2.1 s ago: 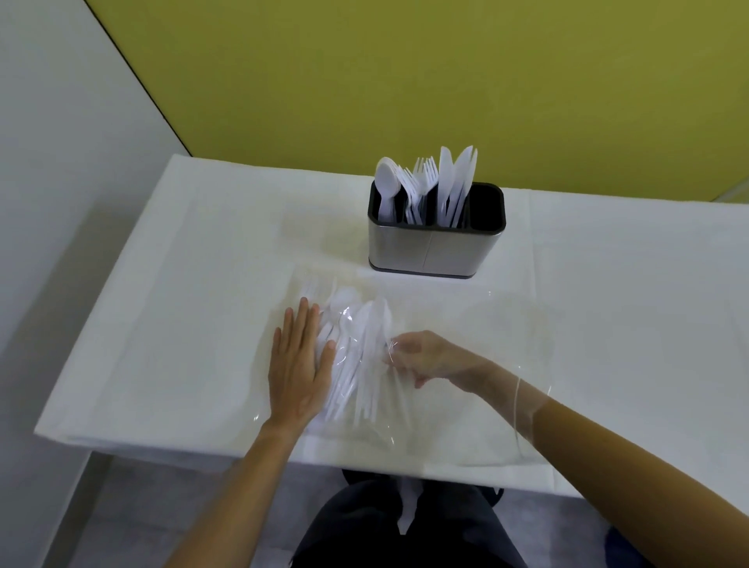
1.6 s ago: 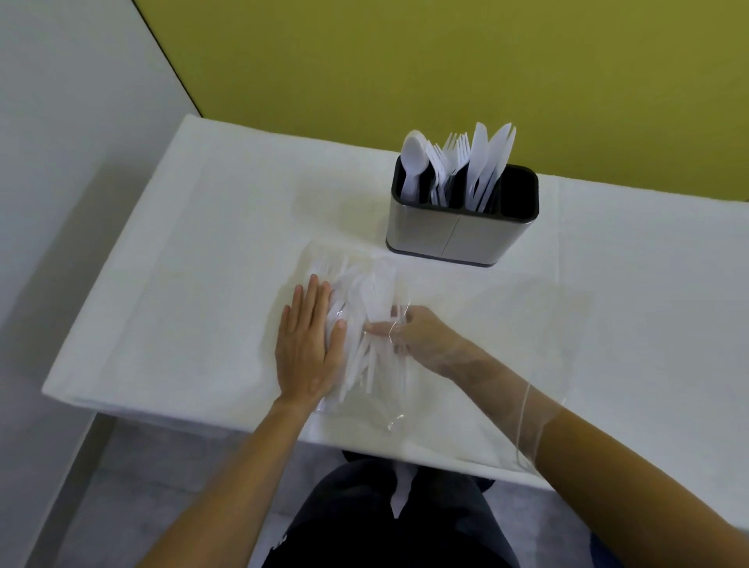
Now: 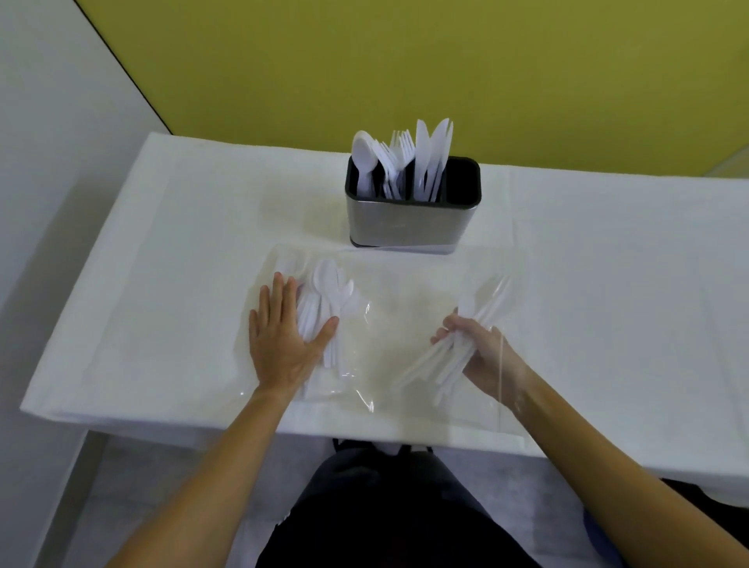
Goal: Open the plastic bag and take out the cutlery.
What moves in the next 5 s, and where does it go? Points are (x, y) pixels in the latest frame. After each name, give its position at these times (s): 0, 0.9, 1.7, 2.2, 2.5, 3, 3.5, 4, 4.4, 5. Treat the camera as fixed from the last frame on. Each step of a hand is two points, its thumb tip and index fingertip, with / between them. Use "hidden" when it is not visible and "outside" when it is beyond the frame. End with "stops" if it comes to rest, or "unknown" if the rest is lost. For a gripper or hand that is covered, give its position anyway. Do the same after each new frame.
clear plastic bag: (380, 334) (380, 334) (380, 334) (380, 334) (396, 334) (393, 343) (386, 338) stops
bunch of white plastic cutlery, mostly knives: (462, 340) (594, 322) (609, 322) stops
bunch of white plastic spoons: (328, 307) (328, 307) (328, 307) (328, 307) (328, 307) (347, 315) (412, 318) (540, 328) (595, 323) (639, 335)
white plastic spoon: hidden hidden hidden hidden hidden hidden hidden (505, 334) (530, 316) (530, 316)
left hand: (333, 319)/(290, 284) (335, 322)/(289, 283) (339, 321)/(292, 284) (279, 296)/(254, 292) (303, 289)/(284, 313) (301, 296)/(285, 293) (299, 307)/(283, 297) (301, 307)/(278, 299) (306, 308)/(281, 298) (305, 303)/(289, 291)
right hand: (441, 321)/(449, 321) (589, 301)/(614, 291) (552, 306)/(567, 278) (410, 322)/(399, 314) (361, 332)/(360, 339) (342, 302)/(344, 327) (403, 302)/(397, 307) (511, 309)/(507, 323) (568, 294)/(592, 286) (470, 336)/(462, 320)

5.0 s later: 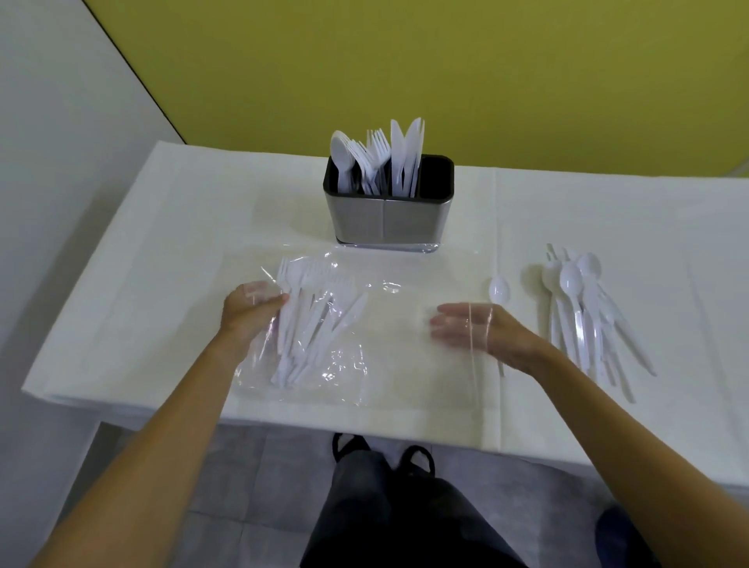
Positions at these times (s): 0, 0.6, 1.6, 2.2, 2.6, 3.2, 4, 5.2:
clear plastic bag: (360, 328) (375, 338) (375, 322) (364, 340) stops
bunch of white plastic cutlery, mostly forks: (297, 319) (342, 329) (399, 326) (409, 339) (459, 350) (549, 336) (591, 312) (603, 304)
small bunch of white plastic cutlery: hidden hidden (359, 319) (365, 331) (365, 331) (365, 331) (365, 331) (358, 338)
left hand: (285, 296)/(271, 284) (316, 286)/(323, 265) (288, 288)/(296, 269) (336, 331)/(334, 303) (333, 335)/(328, 302) (334, 333)/(329, 301) (334, 333)/(328, 300) (310, 328)/(305, 296)
right hand: (441, 327)/(436, 313) (387, 302)/(364, 326) (408, 299)/(390, 305) (407, 311)/(402, 308) (461, 316)/(455, 326) (548, 308)/(546, 299) (567, 282)/(601, 258) (378, 347)/(348, 331)

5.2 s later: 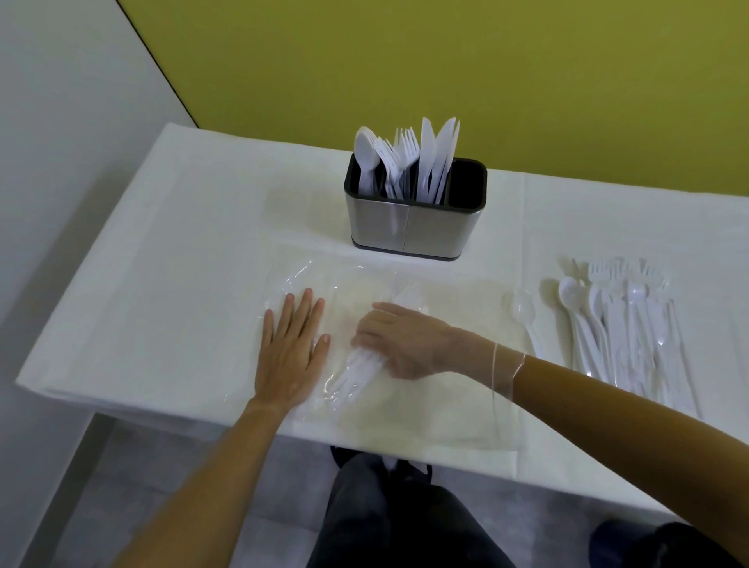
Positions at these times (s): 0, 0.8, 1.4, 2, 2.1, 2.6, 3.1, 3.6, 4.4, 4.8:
clear plastic bag: (386, 345) (386, 345) (386, 345) (386, 345) (386, 345) (386, 345) (377, 354) (374, 358) (367, 360) (332, 349)
small bunch of white plastic cutlery: (372, 351) (421, 358) (546, 355) (558, 357) (557, 348) stops
left hand: (321, 335)/(317, 300) (320, 335)/(317, 301) (321, 335)/(316, 302) (323, 336)/(316, 301) (323, 336)/(314, 299) (392, 380)/(367, 331) (394, 383)/(367, 334) (393, 382)/(366, 332) (352, 325)/(372, 321) (267, 297)/(322, 309)
right hand: (391, 359)/(360, 340) (423, 351)/(427, 358) (571, 360)/(543, 362) (590, 362)/(549, 349) (563, 355)/(531, 337) (484, 354)/(510, 323) (478, 357)/(500, 353) (485, 361)/(472, 366) (482, 325)/(431, 325) (363, 362)/(349, 333)

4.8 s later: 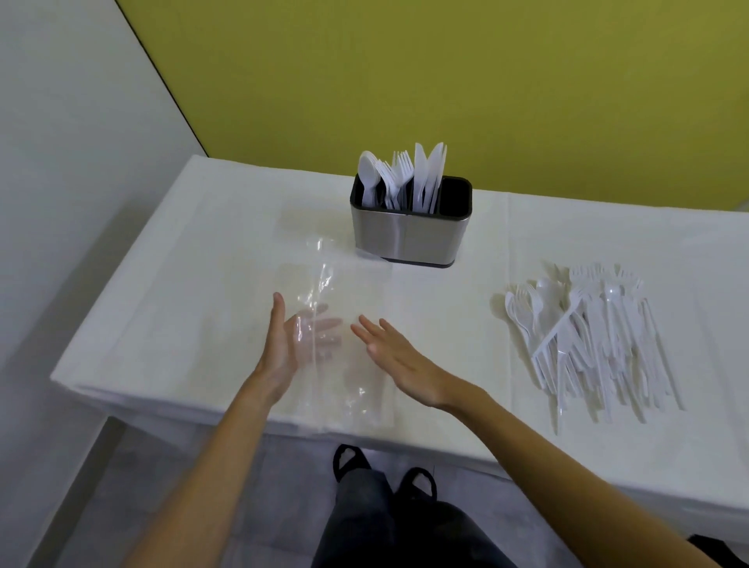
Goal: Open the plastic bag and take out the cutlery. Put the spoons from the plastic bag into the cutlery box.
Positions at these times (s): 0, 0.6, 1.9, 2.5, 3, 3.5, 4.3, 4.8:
clear plastic bag: (339, 340) (315, 344) (284, 330) (222, 298) (219, 289) stops
bunch of white plastic cutlery, mostly forks: (611, 334) (611, 334) (611, 334) (611, 334) (611, 334) (611, 334) (612, 320) (648, 313)
left hand: (282, 294)/(330, 308) (289, 330)/(271, 324) (259, 339)/(234, 314) (185, 296)/(169, 279) (191, 289)/(170, 273) (301, 283)/(304, 253) (551, 336)/(545, 317) (539, 319)/(532, 305)
right hand: (368, 348)/(354, 326) (346, 385)/(342, 342) (299, 360)/(303, 315) (221, 311)/(239, 283) (229, 308)/(240, 266) (349, 311)/(379, 278) (592, 332)/(596, 311) (639, 324)/(643, 305)

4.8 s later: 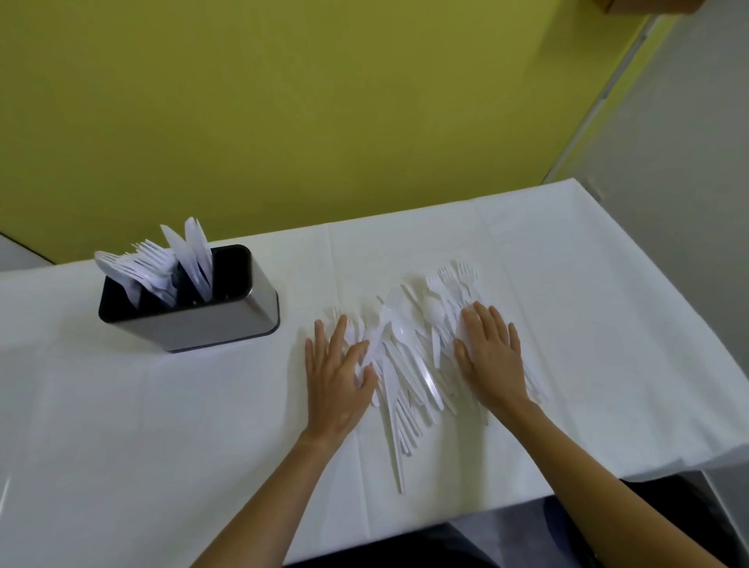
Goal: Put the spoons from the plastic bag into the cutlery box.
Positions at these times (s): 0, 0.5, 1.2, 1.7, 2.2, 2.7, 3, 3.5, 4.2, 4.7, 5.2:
white plastic spoon: hidden (325, 340) (314, 343) (355, 331) (367, 314) (400, 337) (403, 340) (401, 340) (401, 336) (398, 335) (382, 320)
white plastic spoon: (437, 319) (438, 317) (465, 314) (454, 318) (450, 321) (447, 325) (431, 330) (424, 346) (409, 338) (402, 338) (384, 322)
white plastic spoon: (410, 342) (410, 342) (410, 342) (410, 342) (453, 348) (436, 346) (425, 347) (422, 361) (407, 347) (399, 345) (373, 330)
left hand: (369, 367)/(368, 346) (364, 372)/(354, 382) (308, 345)/(306, 338) (351, 330)/(354, 324) (363, 312)/(369, 306) (400, 320)/(396, 320) (403, 323)/(393, 319) (401, 323)/(401, 318) (402, 321)/(392, 314) (401, 322)/(394, 313) (362, 291)/(357, 281)
right hand: (461, 339)/(466, 312) (414, 350)/(426, 351) (472, 330)/(465, 335) (458, 336)/(459, 334) (450, 335)/(458, 353) (433, 340)/(422, 355) (416, 344)/(399, 354) (416, 360)/(391, 363) (410, 343)/(383, 351) (393, 357)/(414, 373) (374, 335)/(387, 355)

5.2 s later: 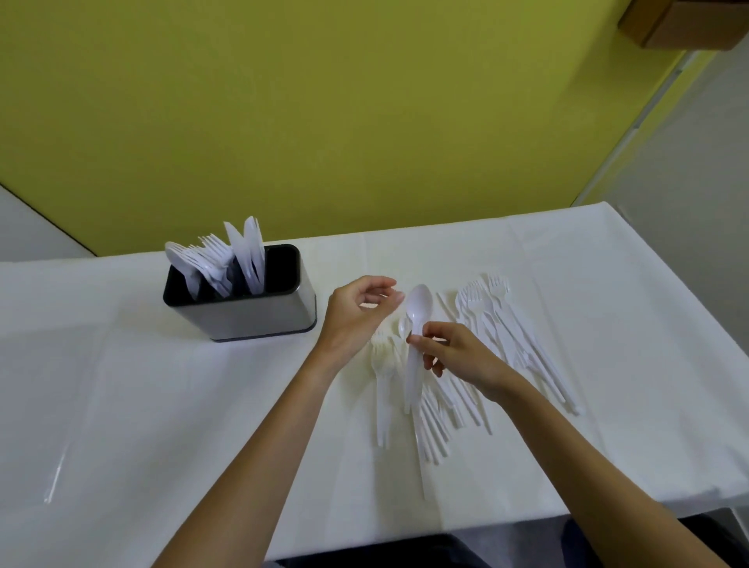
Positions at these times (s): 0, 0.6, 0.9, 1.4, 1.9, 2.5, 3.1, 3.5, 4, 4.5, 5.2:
white plastic spoon: (417, 322) (270, 229) (204, 224) (180, 276) (174, 285) (172, 277) stops
white plastic spoon: (418, 324) (271, 230) (206, 225) (180, 274) (173, 282) (173, 274) stops
white plastic spoon: (417, 324) (267, 230) (201, 225) (176, 275) (171, 283) (173, 275) stops
white plastic spoon: hidden hidden hidden hidden hidden hidden (406, 336) (406, 336) (410, 330) (412, 320) (396, 304)
left hand: (401, 292)/(397, 283) (104, 256)/(133, 239) (122, 278)/(167, 271) (114, 281)/(183, 275) (106, 284)/(171, 274) (185, 198)/(200, 167) (385, 292)/(393, 283) (389, 314)/(397, 311) (397, 318)/(398, 320) (398, 296)/(404, 299) (376, 277)/(381, 276)
right hand: (409, 335)/(420, 356) (250, 249)/(243, 259) (179, 239)/(183, 237) (166, 279)/(188, 282) (174, 281)/(184, 275) (341, 282)/(342, 261) (515, 347)/(510, 337) (535, 348)/(525, 341) (540, 336)/(531, 330) (485, 326)/(478, 321) (451, 336)/(470, 339)

